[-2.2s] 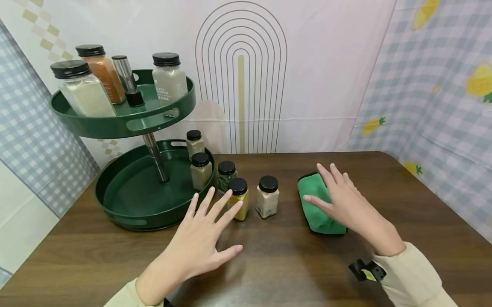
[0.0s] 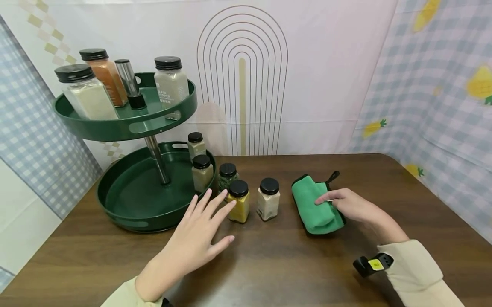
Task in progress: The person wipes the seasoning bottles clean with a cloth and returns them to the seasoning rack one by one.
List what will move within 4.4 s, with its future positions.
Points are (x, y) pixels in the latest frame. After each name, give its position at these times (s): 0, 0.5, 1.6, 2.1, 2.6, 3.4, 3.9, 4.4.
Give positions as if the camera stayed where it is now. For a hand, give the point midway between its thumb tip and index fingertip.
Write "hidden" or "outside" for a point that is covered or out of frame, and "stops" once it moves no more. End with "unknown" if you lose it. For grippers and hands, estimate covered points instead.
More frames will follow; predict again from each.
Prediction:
green cleaning cloth: (317, 206) (292, 211) (304, 211) (297, 211) (278, 211) (282, 216) (294, 211) (289, 215)
yellow spice jar with black lid: (239, 202) (239, 202) (241, 208) (248, 221) (255, 231) (263, 234) stops
left hand: (236, 219) (231, 206) (249, 213) (260, 223) (268, 230) (273, 235) stops
right hand: (325, 204) (303, 212) (302, 194) (293, 188) (276, 209) (290, 209) (299, 206) (300, 204)

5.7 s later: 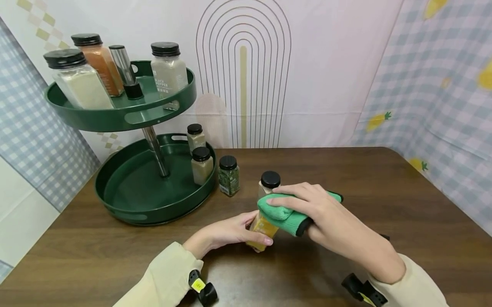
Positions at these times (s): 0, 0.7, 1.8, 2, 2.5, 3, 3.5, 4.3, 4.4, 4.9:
green cleaning cloth: (286, 216) (303, 214) (294, 218) (310, 213) (280, 203) (268, 201) (291, 206) (265, 195) (261, 199) (256, 203)
yellow spice jar with black lid: (264, 229) (268, 226) (258, 224) (259, 220) (259, 224) (259, 225) (260, 221) (250, 213) (247, 214) (250, 224)
left hand: (276, 231) (276, 233) (269, 224) (271, 223) (271, 224) (271, 228) (271, 227) (262, 212) (260, 211) (261, 216)
right hand: (297, 208) (304, 204) (302, 213) (311, 205) (294, 191) (277, 194) (301, 198) (278, 189) (274, 193) (267, 197)

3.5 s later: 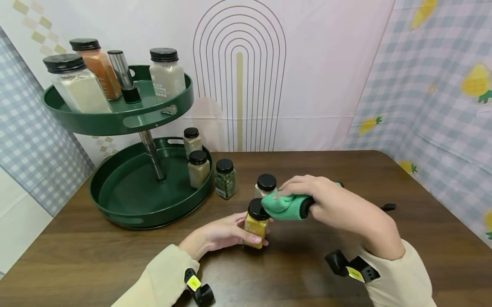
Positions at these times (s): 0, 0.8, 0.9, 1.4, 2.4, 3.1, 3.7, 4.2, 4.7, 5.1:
green cleaning cloth: (288, 207) (262, 197) (258, 201) (253, 205) (263, 203) (253, 220) (274, 242) (257, 208) (272, 221) (287, 229)
yellow spice jar with black lid: (257, 223) (247, 215) (244, 216) (247, 226) (247, 220) (250, 235) (246, 222) (253, 225) (248, 219) (251, 220)
left hand: (267, 229) (259, 214) (256, 213) (257, 218) (250, 216) (247, 224) (249, 225) (253, 216) stops
right hand: (297, 200) (274, 191) (271, 195) (263, 199) (269, 197) (264, 214) (281, 235) (268, 201) (282, 216) (297, 222)

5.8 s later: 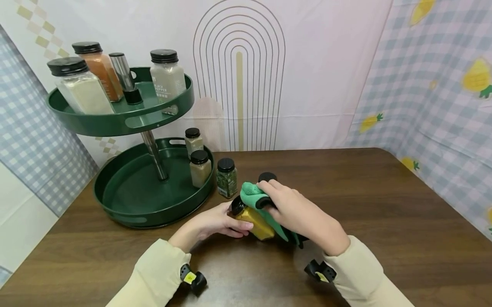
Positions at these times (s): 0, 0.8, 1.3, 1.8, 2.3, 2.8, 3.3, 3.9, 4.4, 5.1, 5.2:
green cleaning cloth: (262, 207) (291, 211) (255, 216) (278, 233) (261, 207) (266, 230) (285, 232) (268, 215) (282, 231) (274, 195) (265, 197)
yellow spice jar with black lid: (252, 220) (253, 218) (259, 232) (251, 218) (256, 226) (247, 212) (251, 217) (258, 229) (253, 220) stops
left hand: (254, 215) (254, 216) (250, 220) (253, 219) (255, 219) (253, 221) (253, 218) (254, 221) (256, 216) (254, 208) (254, 204)
right hand: (263, 197) (301, 205) (267, 209) (285, 223) (275, 201) (275, 220) (290, 222) (279, 208) (289, 222) (277, 191) (272, 193)

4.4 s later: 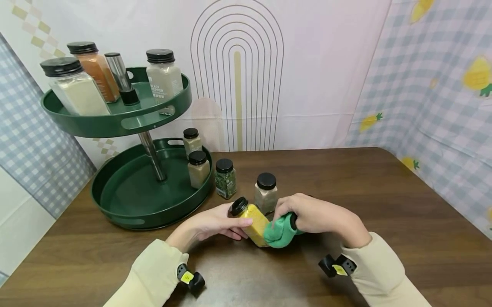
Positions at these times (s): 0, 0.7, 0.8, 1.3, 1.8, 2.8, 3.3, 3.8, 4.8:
green cleaning cloth: (281, 232) (273, 196) (264, 198) (257, 209) (261, 238) (256, 209) (257, 210) (261, 225) (258, 209)
yellow spice jar with black lid: (252, 222) (251, 222) (252, 225) (252, 230) (250, 216) (254, 232) (255, 231) (249, 212) (252, 226)
left hand: (255, 217) (253, 209) (253, 205) (249, 205) (249, 206) (250, 207) (249, 202) stops
right hand: (288, 223) (276, 192) (270, 194) (266, 206) (272, 231) (267, 203) (269, 205) (272, 218) (269, 203)

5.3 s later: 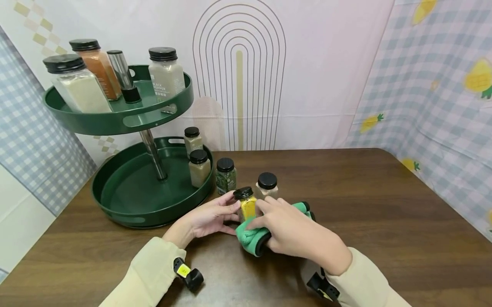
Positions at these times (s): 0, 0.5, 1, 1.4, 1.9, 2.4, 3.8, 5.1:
green cleaning cloth: (254, 237) (263, 253) (266, 205) (267, 226) (271, 244) (259, 208) (265, 204) (278, 222)
yellow spice jar with black lid: (248, 209) (250, 214) (255, 226) (250, 214) (252, 217) (254, 229) (253, 227) (249, 224)
left hand: (246, 198) (247, 199) (251, 199) (250, 198) (247, 197) (249, 199) (254, 205) (249, 204)
right hand: (261, 230) (269, 244) (278, 199) (277, 218) (278, 232) (269, 204) (275, 200) (287, 217)

